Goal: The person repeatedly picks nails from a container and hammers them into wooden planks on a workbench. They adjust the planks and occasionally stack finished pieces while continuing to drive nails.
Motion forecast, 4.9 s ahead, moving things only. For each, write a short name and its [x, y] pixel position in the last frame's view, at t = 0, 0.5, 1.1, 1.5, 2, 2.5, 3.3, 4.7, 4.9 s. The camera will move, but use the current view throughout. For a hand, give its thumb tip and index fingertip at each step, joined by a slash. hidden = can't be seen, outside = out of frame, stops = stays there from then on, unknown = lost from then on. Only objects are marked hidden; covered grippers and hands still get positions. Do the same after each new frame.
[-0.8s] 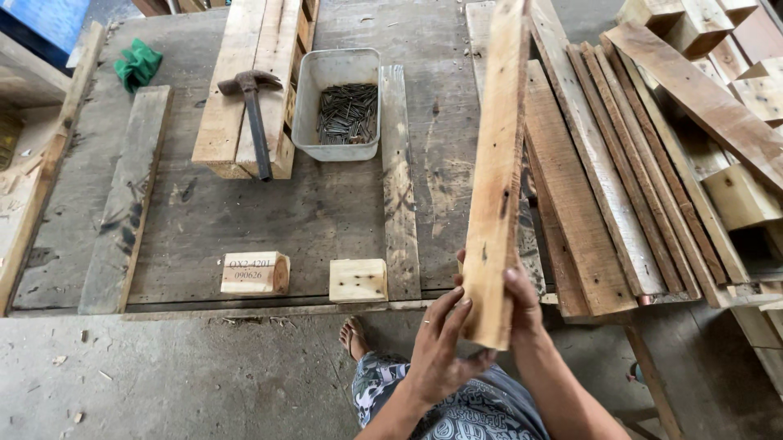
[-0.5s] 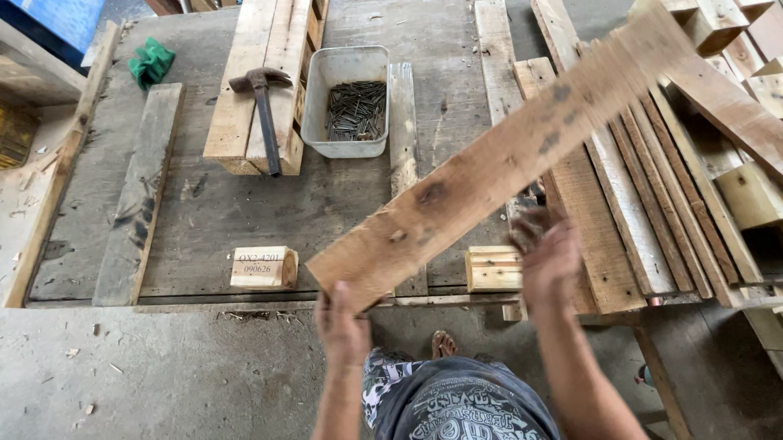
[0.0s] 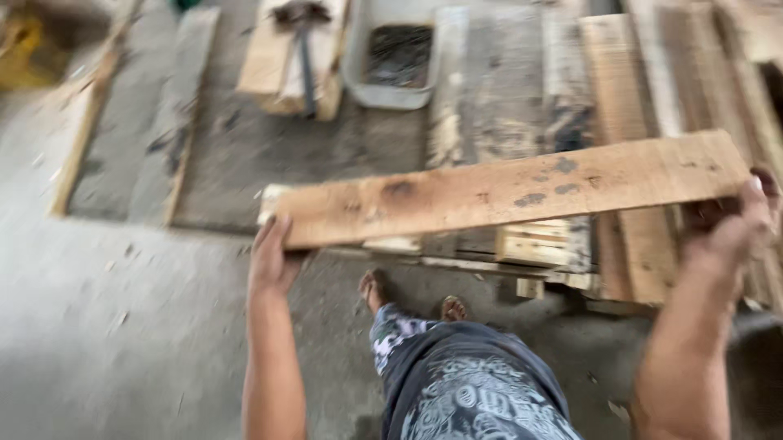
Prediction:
brown wooden plank with a dark knot and grey spots: [508, 192] [405, 212] [395, 233] [388, 235] [390, 236] [381, 238] [382, 235] [392, 240] [391, 239]
left hand: [283, 218]/[290, 208] [235, 196]/[238, 202] [240, 209]/[235, 209] [236, 211]/[236, 212] [252, 205]/[226, 199] [473, 280]/[497, 208] [466, 277]/[497, 212] [470, 278]/[496, 216] [476, 276]/[501, 215]
right hand: [752, 190]/[757, 174] [584, 239]/[591, 226] [558, 265]/[570, 251] [548, 267]/[565, 253] [539, 272]/[557, 257] [528, 283]/[554, 267] [519, 280]/[538, 269] [533, 287]/[552, 271] [537, 284]/[550, 270]

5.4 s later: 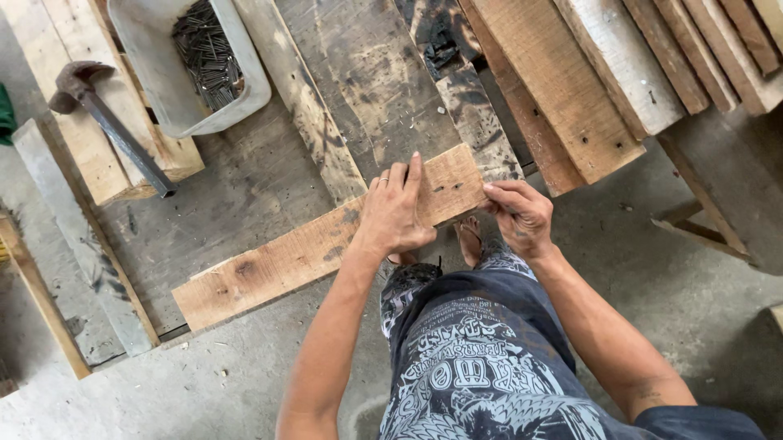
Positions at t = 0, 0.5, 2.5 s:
brown wooden plank with a dark knot and grey spots: [328, 242] [342, 229] [395, 228]
left hand: [426, 233]/[412, 155] [450, 222]/[425, 146] [239, 50]/[237, 38]
right hand: [487, 198]/[484, 189] [501, 187]/[496, 175] unknown

